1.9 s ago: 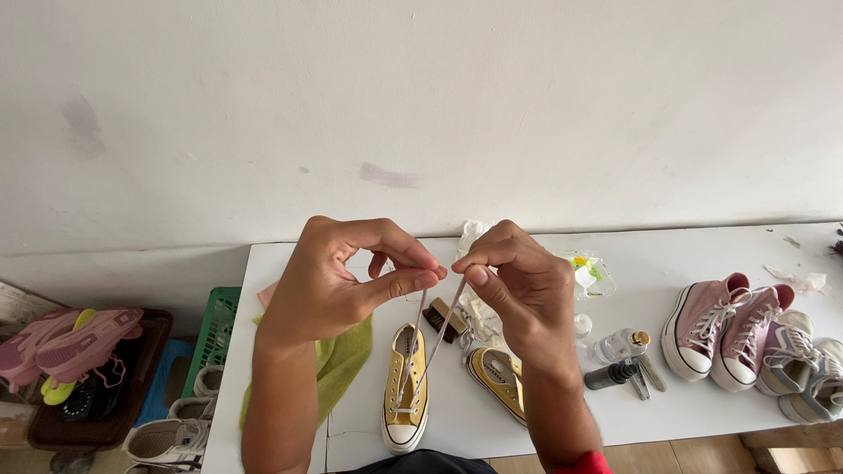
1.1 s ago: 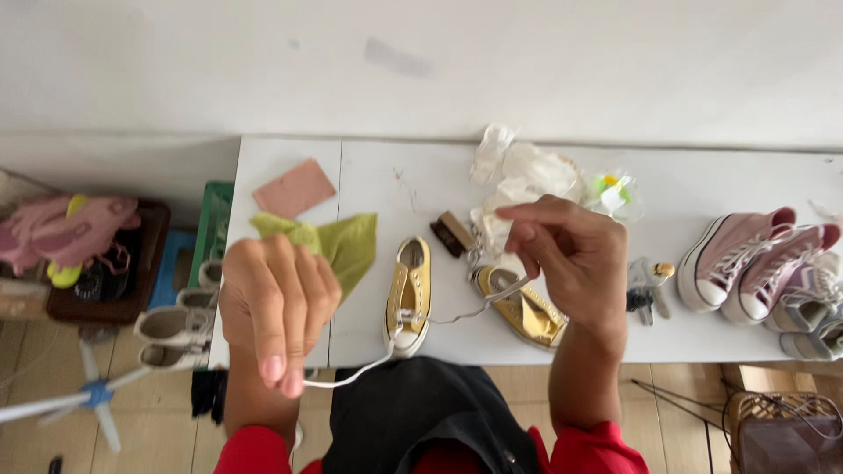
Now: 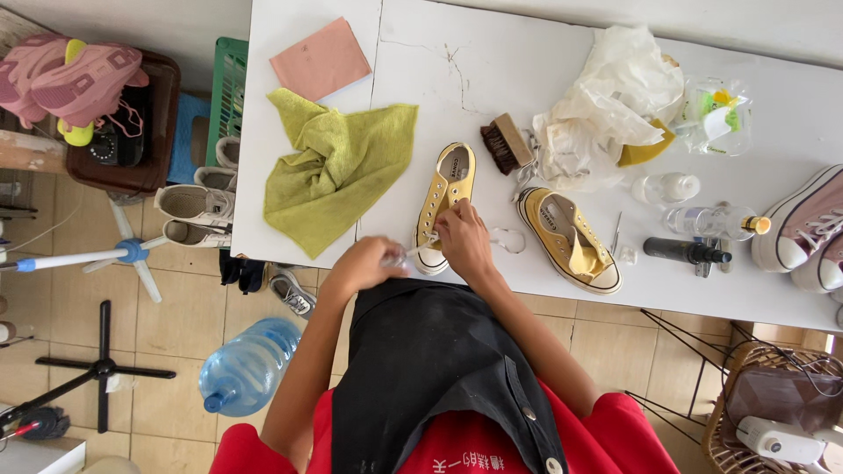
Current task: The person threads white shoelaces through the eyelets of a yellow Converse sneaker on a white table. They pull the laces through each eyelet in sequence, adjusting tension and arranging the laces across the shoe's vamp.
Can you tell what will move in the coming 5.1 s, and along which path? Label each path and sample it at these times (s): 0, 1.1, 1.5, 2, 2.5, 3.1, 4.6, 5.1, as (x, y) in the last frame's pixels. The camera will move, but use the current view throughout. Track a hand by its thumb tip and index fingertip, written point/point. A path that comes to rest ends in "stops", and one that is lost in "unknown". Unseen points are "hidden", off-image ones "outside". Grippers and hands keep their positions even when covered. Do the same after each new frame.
yellow Converse sneaker: (444, 208) (438, 210) (450, 210) (463, 214) (456, 209) (465, 206) (457, 209) (458, 211)
white shoelace: (425, 245) (438, 245) (441, 246) (449, 244) (435, 242) (476, 256) (461, 238) (458, 242)
left hand: (404, 274)/(401, 263) (385, 246)/(388, 259) (422, 280)/(413, 292) (448, 239)/(431, 229) (441, 256)/(443, 221) (470, 259)/(464, 251) (455, 233)/(450, 234) (463, 232)/(454, 236)
right hand: (435, 226)/(440, 225) (439, 260)/(438, 238) (453, 271)/(446, 233) (466, 264)/(460, 240) (441, 249)/(442, 243) (487, 258)/(487, 259) (472, 239)/(473, 225) (468, 240)/(473, 233)

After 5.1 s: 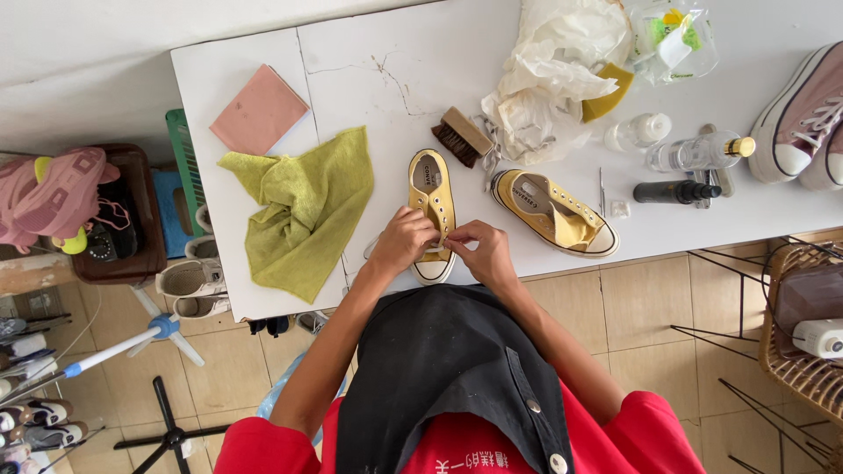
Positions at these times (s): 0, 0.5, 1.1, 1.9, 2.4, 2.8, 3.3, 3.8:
white shoelace: (437, 248) (438, 246) (440, 246) (433, 243) (435, 243) (441, 243) (439, 245) (453, 292)
left hand: (441, 234)/(434, 241) (438, 240)/(427, 233) (432, 251)/(430, 237) (427, 260)/(432, 234) (428, 240)/(420, 224) (408, 243)/(399, 246) (421, 247)/(417, 253) (412, 276)/(402, 312)
right hand: (446, 244)/(448, 237) (444, 239)/(446, 239) (478, 253)/(481, 234) (444, 239)/(449, 236) (453, 244)/(459, 227) (462, 233)/(468, 234) (460, 240)/(466, 240) (495, 283)/(486, 288)

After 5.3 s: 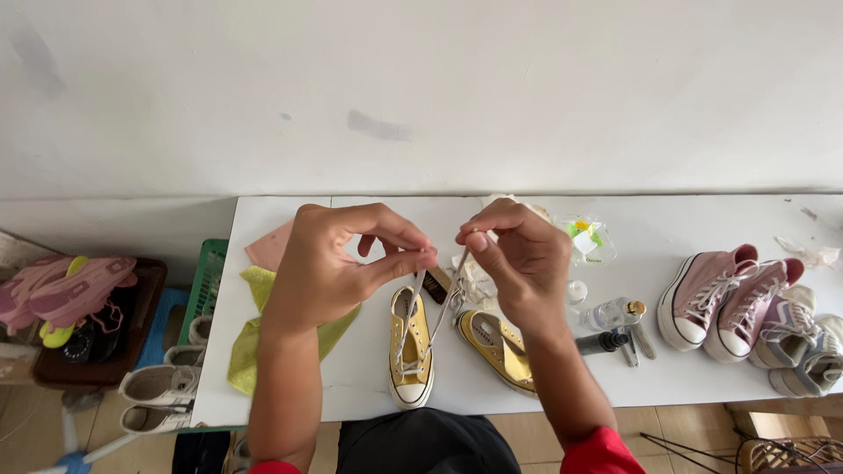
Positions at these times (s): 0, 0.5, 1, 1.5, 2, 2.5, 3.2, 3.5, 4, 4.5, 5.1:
white shoelace: (412, 362) (409, 353) (417, 365) (416, 363) (419, 361) (411, 364) (406, 353) (404, 353) (403, 354) (403, 345) (406, 360)
left hand: (437, 258)/(425, 251) (377, 390)/(375, 384) (414, 363)/(411, 358) (406, 360)/(404, 357) (405, 360)/(400, 359) (407, 357)/(398, 353) (398, 355)/(383, 353) (383, 348)/(379, 358) (389, 349)/(386, 363) (346, 356)/(358, 367) (416, 259)/(399, 220)
right hand: (471, 235)/(469, 232) (466, 360)/(460, 354) (416, 388)/(428, 361) (411, 370)/(415, 366) (428, 373)/(431, 368) (403, 378)/(417, 355) (417, 351)/(424, 350) (421, 349)/(424, 353) (419, 351)/(422, 356) (440, 341)/(439, 347) (442, 247)/(441, 244)

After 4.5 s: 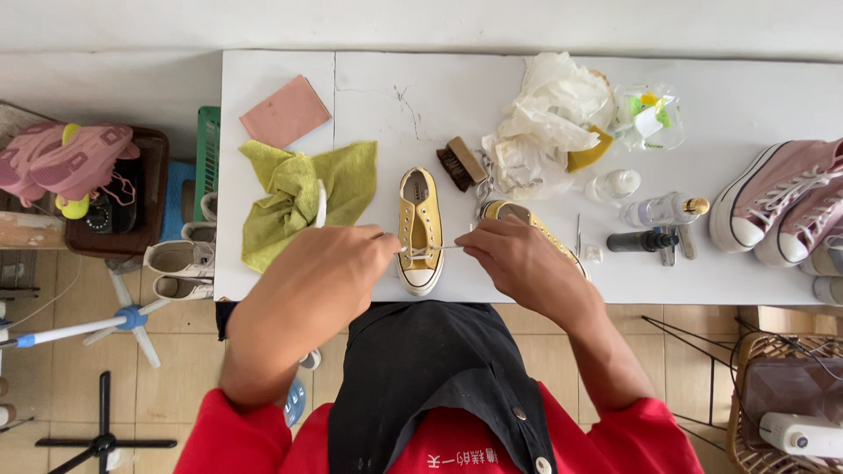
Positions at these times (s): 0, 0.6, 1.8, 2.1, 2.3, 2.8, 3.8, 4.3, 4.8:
white shoelace: (420, 253) (425, 294) (396, 344) (406, 308) (415, 252) (421, 251) stops
left hand: (354, 263)/(368, 275) (445, 155)/(422, 86) (443, 170)/(411, 149) (399, 204)/(380, 189) (308, 195)/(308, 189) (420, 254)/(413, 250) (416, 277)/(411, 247) (421, 247)/(412, 248) (415, 253)/(408, 253)
right hand: (464, 247)/(462, 253) (486, 135)/(484, 129) (507, 139)/(515, 156) (512, 149)/(514, 161) (504, 226)/(508, 223) (423, 246)/(433, 227) (414, 264)/(419, 259) (425, 257)/(430, 255) (420, 273)/(430, 253)

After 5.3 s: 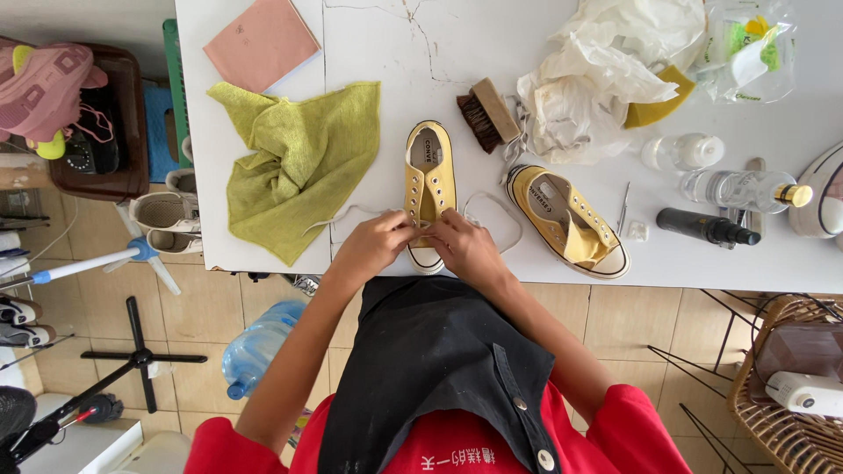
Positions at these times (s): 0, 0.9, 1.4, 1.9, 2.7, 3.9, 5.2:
white shoelace: (424, 226) (423, 228) (419, 231) (424, 230) (445, 230) (431, 231) (421, 227)
left hand: (413, 236)/(410, 241) (418, 231)/(409, 237) (415, 237)/(412, 239) (412, 229)/(409, 237) (437, 229)/(430, 224) (424, 245)/(422, 239) (419, 236)/(419, 231)
right hand: (428, 239)/(430, 233) (422, 239)/(424, 246) (432, 237)/(436, 240) (437, 237)/(436, 240) (445, 241)/(445, 241) (445, 235)/(439, 230) (435, 228)/(442, 226)

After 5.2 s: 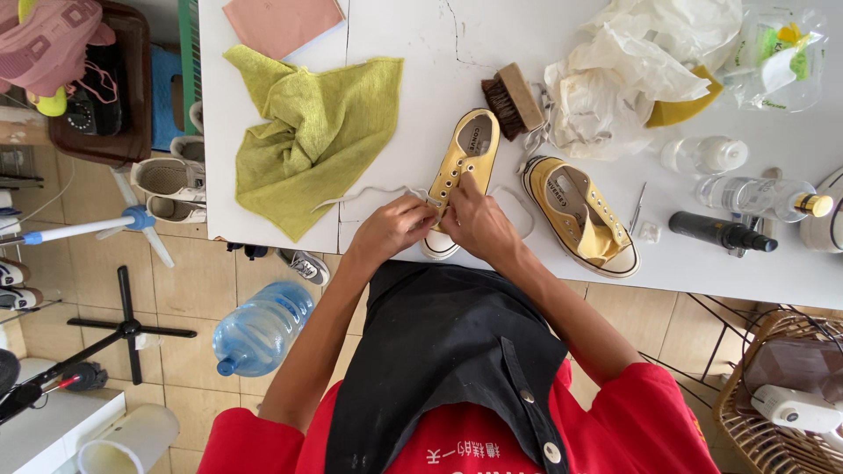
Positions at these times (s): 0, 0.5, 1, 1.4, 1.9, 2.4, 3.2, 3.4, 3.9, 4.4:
white shoelace: (436, 209) (462, 218) (463, 216) (471, 215) (467, 213) (463, 215) (457, 211) (462, 209) (450, 216) (441, 224)
left hand: (433, 219)/(433, 213) (461, 223)/(450, 200) (457, 203)/(457, 205) (461, 213)/(452, 209) (460, 216)/(450, 204) (452, 202)/(457, 199) (431, 220)/(427, 200) (429, 217)/(451, 188) (453, 219)/(438, 219) (435, 230)/(435, 204)
right hand: (449, 212)/(457, 210) (470, 223)/(476, 203) (481, 214)/(478, 209) (481, 218)/(480, 209) (483, 216)/(479, 216) (475, 217)/(475, 214) (476, 208)/(478, 216) (472, 213)/(478, 204) (455, 212)/(457, 209) (442, 217)/(450, 213)

